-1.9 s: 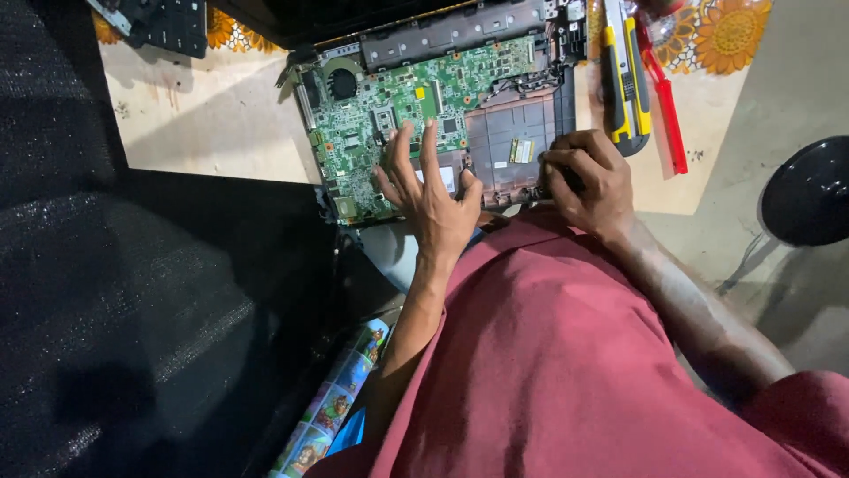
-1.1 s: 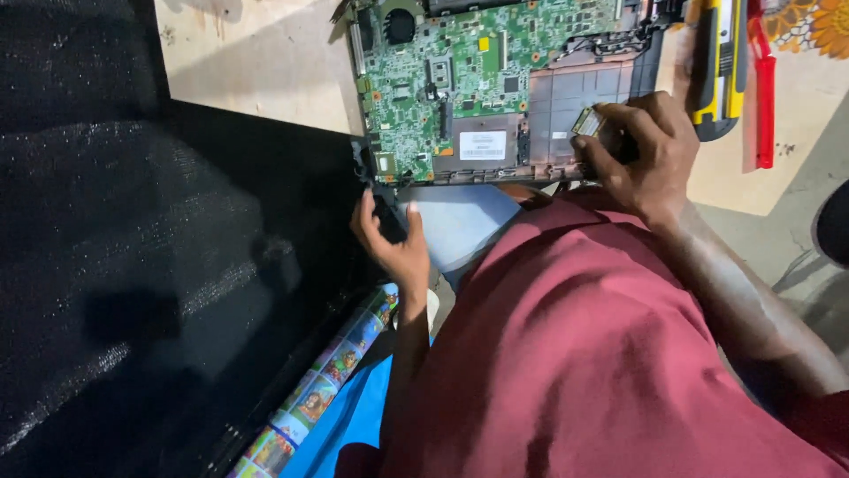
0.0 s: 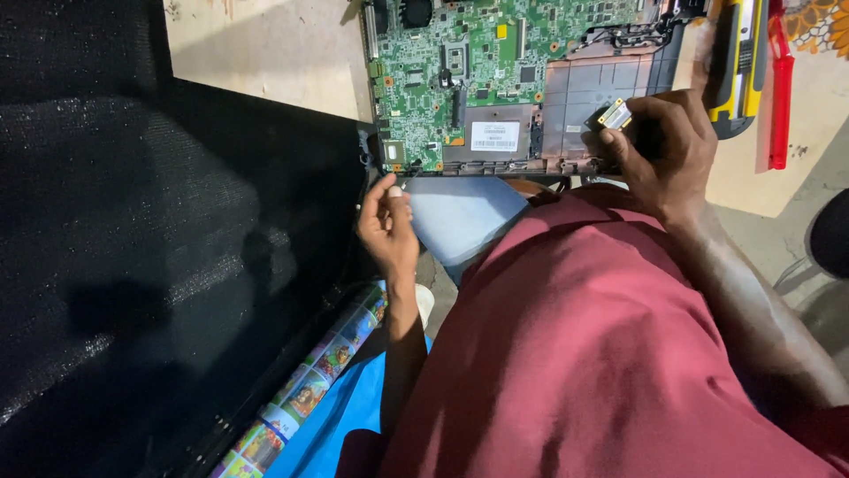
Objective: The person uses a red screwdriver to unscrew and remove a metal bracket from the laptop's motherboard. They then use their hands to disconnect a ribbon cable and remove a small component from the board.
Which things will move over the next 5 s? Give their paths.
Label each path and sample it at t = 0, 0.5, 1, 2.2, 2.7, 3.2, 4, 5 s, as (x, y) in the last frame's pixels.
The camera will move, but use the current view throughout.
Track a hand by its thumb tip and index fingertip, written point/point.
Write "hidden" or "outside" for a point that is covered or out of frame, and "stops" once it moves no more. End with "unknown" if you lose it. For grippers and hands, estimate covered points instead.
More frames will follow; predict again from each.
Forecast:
small black module on a thin cable: (400, 242) (402, 258) (475, 230) (522, 223) (530, 205) (529, 197) (533, 200) (549, 173)
left hand: (396, 193)/(396, 178) (397, 257)/(407, 251) (439, 241)/(444, 227) (479, 194)/(458, 199) (458, 192)/(501, 198) (518, 203)/(521, 171) (529, 195)/(533, 191) (543, 183)/(544, 170)
right hand: (606, 130)/(633, 105) (607, 132)/(635, 107) (611, 134)/(637, 111) (523, 238)/(515, 202) (536, 215)/(539, 206) (536, 208)/(553, 219) (551, 202)/(574, 210) (583, 161)/(588, 149)

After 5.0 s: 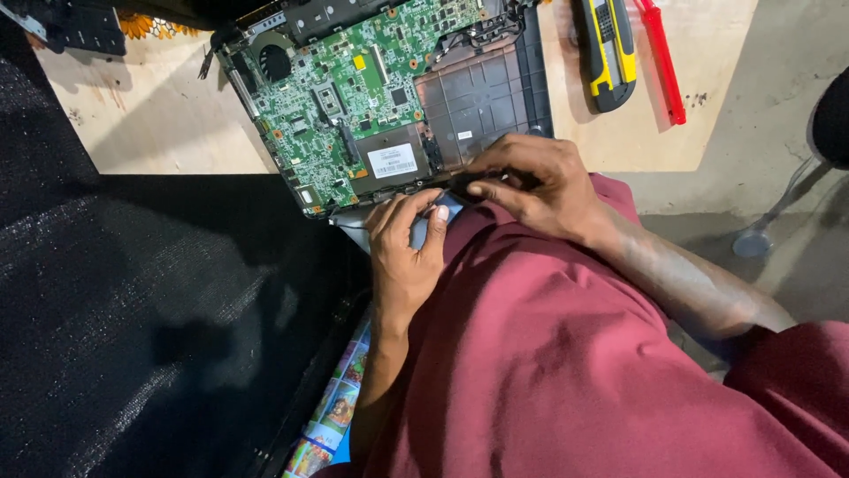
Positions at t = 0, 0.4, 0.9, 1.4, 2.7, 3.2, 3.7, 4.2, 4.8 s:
small black module on a thin cable: (460, 185) (490, 136) (475, 141) (465, 142) (295, 33) (343, 94) (328, 54) stops
black laptop palmrest cover with metal brackets: (24, 16) (24, 16) (24, 16) (24, 16) (24, 16) (24, 16) outside outside outside
left hand: (440, 208)/(440, 194) (420, 201)/(416, 178) (424, 200)/(415, 173) (446, 191)/(438, 168) (328, 124)/(297, 100) (357, 132)/(319, 92) (33, 23)/(59, 32) outside outside
right hand: (464, 184)/(464, 172) (487, 147)/(491, 128) (479, 144)/(475, 134) (486, 144)/(476, 131) (483, 152)/(483, 141) (488, 151)/(484, 136) (486, 153)/(482, 143) (484, 145)/(477, 138) (489, 151)/(475, 136)

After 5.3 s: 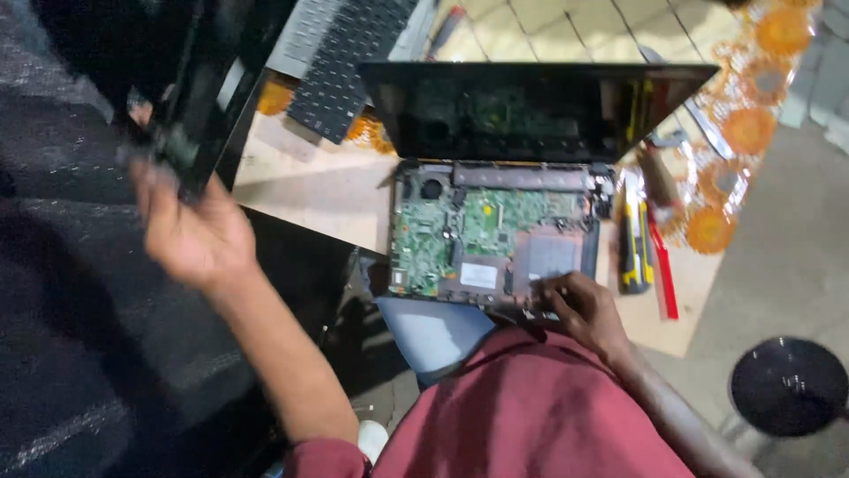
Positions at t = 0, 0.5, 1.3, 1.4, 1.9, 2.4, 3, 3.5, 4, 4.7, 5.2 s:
black laptop palmrest cover with metal brackets: (186, 66) (243, 202) (236, 147) (249, 138) (305, 141) (323, 148) (334, 149) stops
left hand: (166, 179)/(136, 140) (256, 362)/(232, 341) (249, 235)/(229, 225) (261, 207)/(237, 200) (316, 172)/(293, 158) (336, 180)/(320, 161) (367, 226)/(346, 206) (459, 299)/(408, 250) (439, 293)/(397, 246) (458, 293)/(438, 261) (476, 302)/(473, 298)
right hand: (548, 293)/(543, 291) (578, 291)/(572, 276) (553, 284)/(553, 279) (552, 283)/(552, 276) (558, 286)/(551, 273) (557, 285)/(550, 275) (556, 281)/(553, 277) (558, 283)/(555, 277) (557, 283)/(556, 279) (569, 292)/(561, 275) (575, 288)/(567, 271)

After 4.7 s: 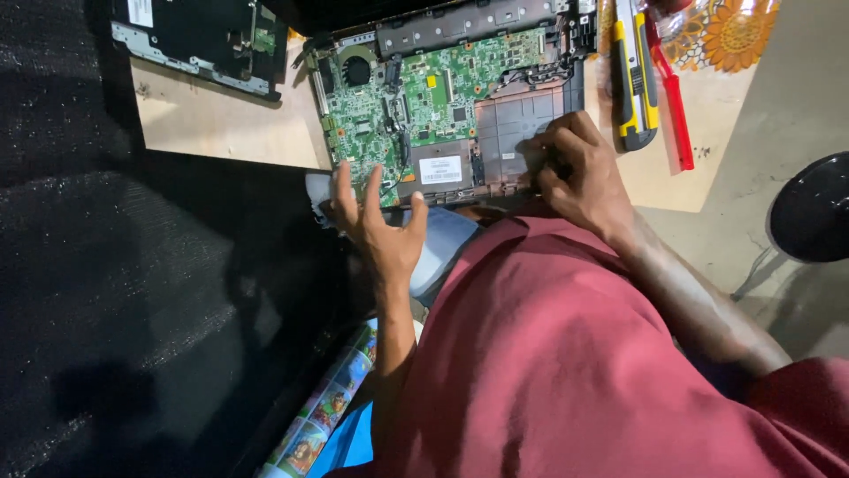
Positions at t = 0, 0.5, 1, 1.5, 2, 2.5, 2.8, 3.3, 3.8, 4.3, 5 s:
small wireless card with white label: hidden hidden (532, 146) (539, 145) (539, 142) (541, 142) (539, 140) (539, 141) (539, 140) (540, 140) (549, 138)
left hand: (416, 197)/(380, 165) (437, 204)/(431, 200) (419, 225)/(391, 205) (374, 214)/(331, 213) (365, 209)/(322, 207) (362, 201)/(322, 211) (320, 216)/(318, 200) (343, 204)/(316, 204) (330, 207)/(318, 198) (369, 197)/(319, 212) (356, 205)/(327, 201)
right hand: (546, 166)/(532, 147) (555, 159)/(540, 140) (550, 158)/(533, 143) (544, 153)/(550, 117) (544, 155)/(543, 125) (544, 155)/(544, 127) (546, 155)/(543, 127) (543, 152)/(542, 126) (542, 153)/(542, 127) (547, 154)/(543, 126) (548, 148)/(556, 126)

